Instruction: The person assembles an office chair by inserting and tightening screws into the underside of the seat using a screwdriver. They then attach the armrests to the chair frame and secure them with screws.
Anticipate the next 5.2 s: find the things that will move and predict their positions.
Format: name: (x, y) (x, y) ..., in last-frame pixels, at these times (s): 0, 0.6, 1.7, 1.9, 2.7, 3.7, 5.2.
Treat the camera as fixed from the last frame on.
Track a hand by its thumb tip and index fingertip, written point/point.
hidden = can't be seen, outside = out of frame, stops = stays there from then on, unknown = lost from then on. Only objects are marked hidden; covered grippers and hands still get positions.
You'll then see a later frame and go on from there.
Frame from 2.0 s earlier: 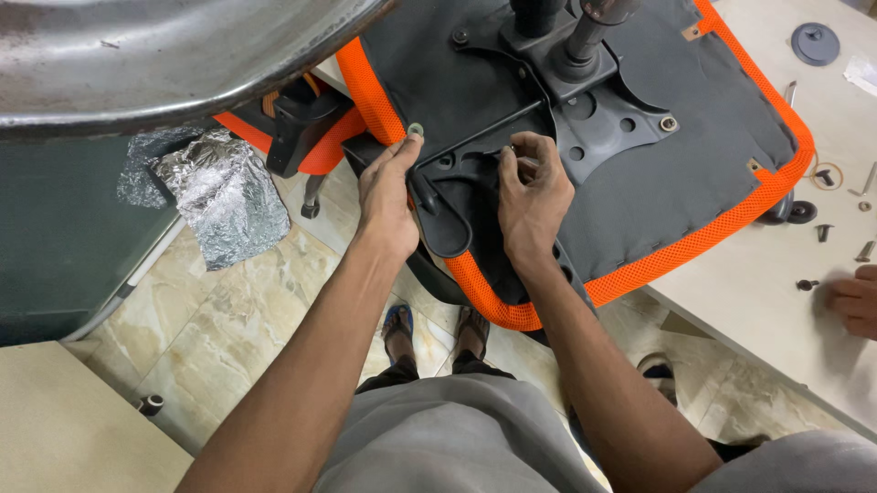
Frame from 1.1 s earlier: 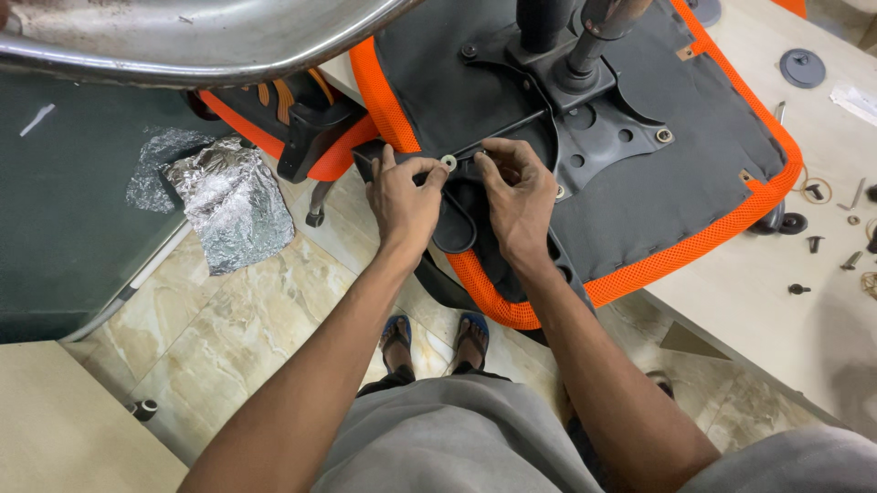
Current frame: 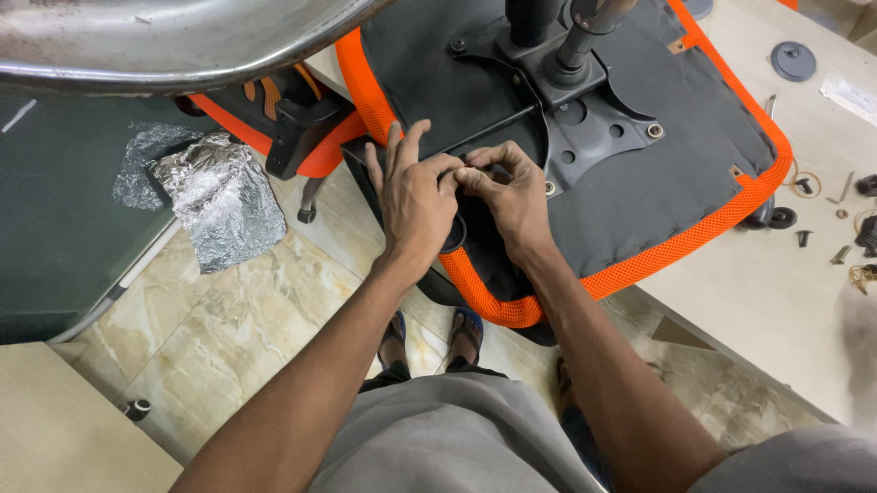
black plastic armrest: (539, 248) (527, 248) (507, 228) (499, 233) (432, 287) stops
left hand: (456, 178)/(457, 170) (415, 162)/(414, 152) (411, 159)/(404, 146) (409, 156)/(404, 146) (420, 163)/(411, 149) (422, 158)/(417, 156) (428, 157)/(419, 155)
right hand: (460, 169)/(474, 162) (458, 164)/(460, 157) (440, 153)/(446, 140) (443, 154)/(450, 141) (428, 156)/(441, 147) (436, 155)/(443, 149) (436, 163)/(456, 152)

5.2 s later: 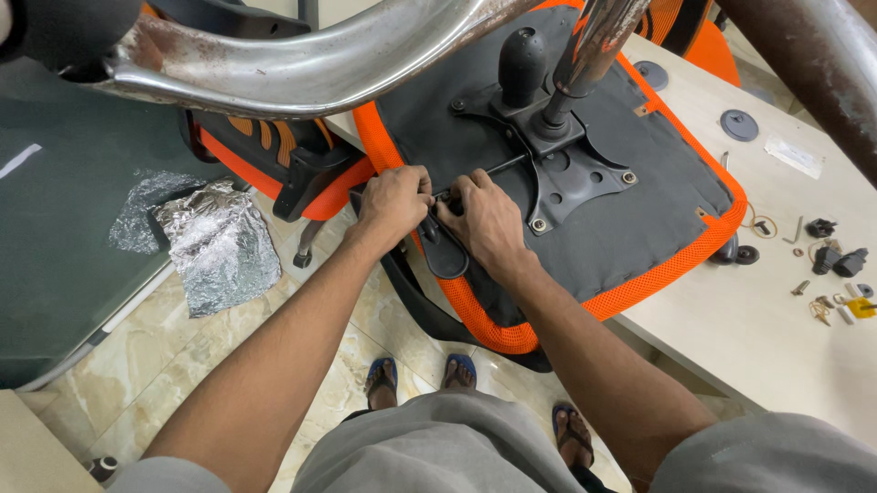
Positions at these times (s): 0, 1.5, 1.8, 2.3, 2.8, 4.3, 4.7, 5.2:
black plastic armrest: (433, 315) (430, 315) (427, 314) (520, 252) (522, 254) (524, 257) (524, 256) (435, 319)

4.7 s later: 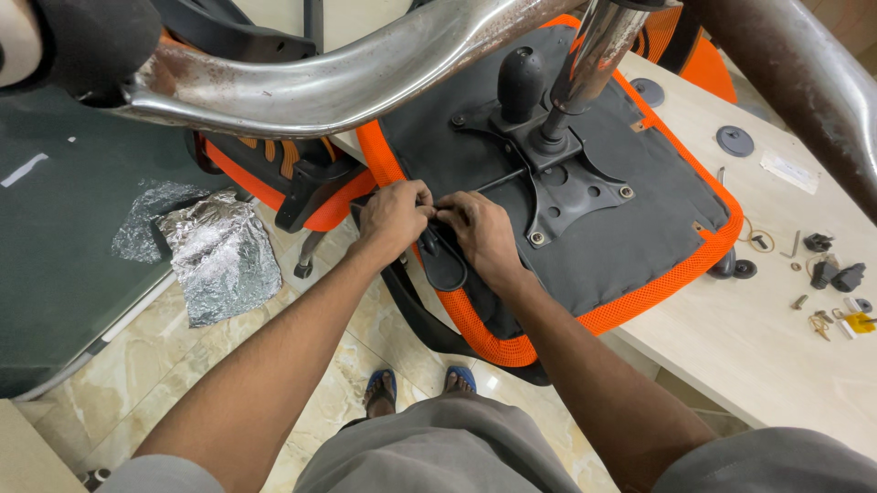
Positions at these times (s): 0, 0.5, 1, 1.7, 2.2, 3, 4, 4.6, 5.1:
black plastic armrest: (521, 266) (432, 327) (430, 330) (428, 332) (433, 335) (433, 335) (433, 330) (430, 330) (498, 257)
left hand: (431, 211)/(425, 208) (430, 211)/(425, 203) (419, 231)/(405, 251) (437, 227)/(439, 251) (433, 224)/(443, 244) (441, 229)/(432, 243) (445, 239)/(418, 242) (444, 241)/(417, 242) (434, 224)/(405, 206)
right hand: (439, 211)/(443, 202) (437, 220)/(440, 204) (433, 215)/(450, 210) (443, 216)/(453, 212) (440, 214)/(446, 211) (433, 207)/(455, 204) (438, 210)/(449, 206) (438, 209)/(449, 204) (531, 198)/(535, 196)

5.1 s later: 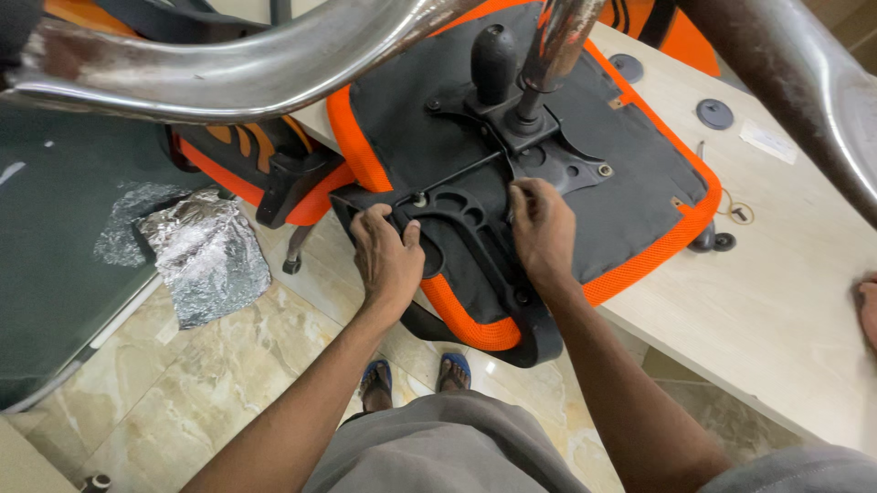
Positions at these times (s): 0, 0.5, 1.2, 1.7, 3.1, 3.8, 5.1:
black-handled screwdriver: (703, 238) (710, 244) (729, 216) (630, 124) (471, 92) (431, 102) (452, 115)
black plastic armrest: (482, 253) (496, 255) (501, 263) (498, 252) stops
left hand: (417, 224)/(387, 207) (431, 212)/(418, 193) (436, 209)/(433, 194) (434, 207)/(425, 194) (437, 207)/(431, 196) (441, 188)/(437, 187) (436, 195)/(440, 195)
right hand: (514, 190)/(517, 188) (682, 255)/(721, 244) (710, 236)/(729, 243) (661, 129)/(667, 131) (468, 63)/(481, 72) (410, 76)/(414, 66) (458, 38)/(437, 63)

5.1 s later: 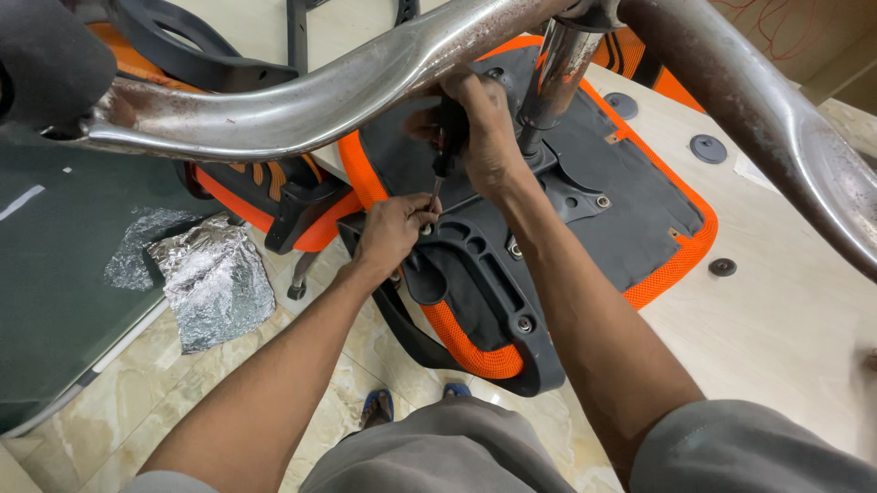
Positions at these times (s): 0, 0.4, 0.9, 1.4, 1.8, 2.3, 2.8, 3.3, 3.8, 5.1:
black-handled screwdriver: (448, 141) (468, 112) (442, 134) (434, 138) (433, 138) (423, 142) (433, 142) (459, 131) (464, 131) (451, 134)
left hand: (432, 212)/(437, 212) (433, 214)/(436, 205) (434, 213)/(436, 211) (427, 211)/(435, 210) (412, 209)/(427, 198) (436, 201)/(435, 208) (440, 206)/(440, 215) (439, 206)/(442, 203) (427, 215)/(422, 192) (432, 227)/(427, 219)
right hand: (456, 67)/(436, 89) (460, 78)/(453, 86) (432, 91)/(445, 72) (408, 97)/(433, 72) (409, 104)/(431, 85) (408, 107)/(409, 102) (406, 113)/(419, 87) (430, 115)/(465, 67) (468, 98)/(477, 59) (416, 125)/(451, 78)

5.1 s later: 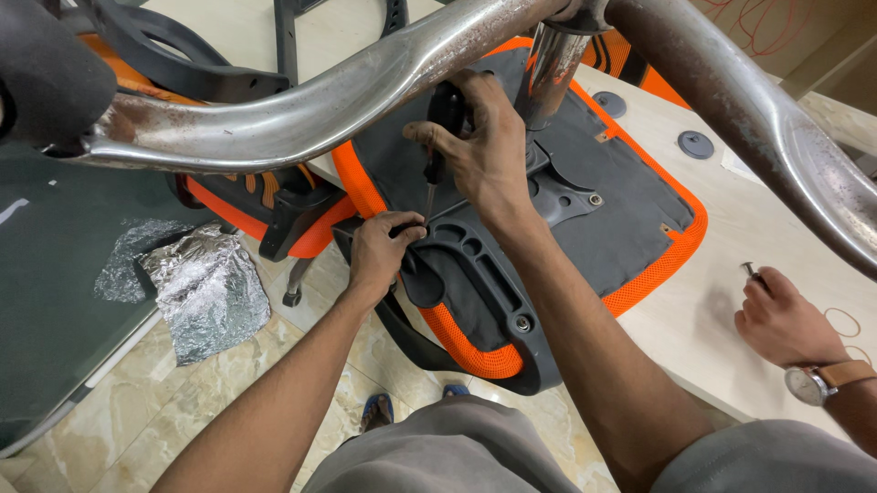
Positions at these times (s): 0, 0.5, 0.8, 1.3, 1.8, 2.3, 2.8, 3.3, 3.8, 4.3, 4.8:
black-handled screwdriver: (440, 140) (438, 143) (428, 137) (419, 142) (416, 144) (409, 148) (421, 146) (436, 145) (434, 140) (419, 150) (420, 150)
right hand: (404, 133)/(438, 84) (401, 125)/(442, 79) (398, 127)/(429, 73) (404, 138)/(418, 101) (410, 132)/(417, 121) (398, 136)/(401, 110) (398, 135)/(431, 86) (407, 126)/(438, 86) (417, 120)/(438, 85) (409, 122)/(415, 103) (399, 128)/(411, 90)

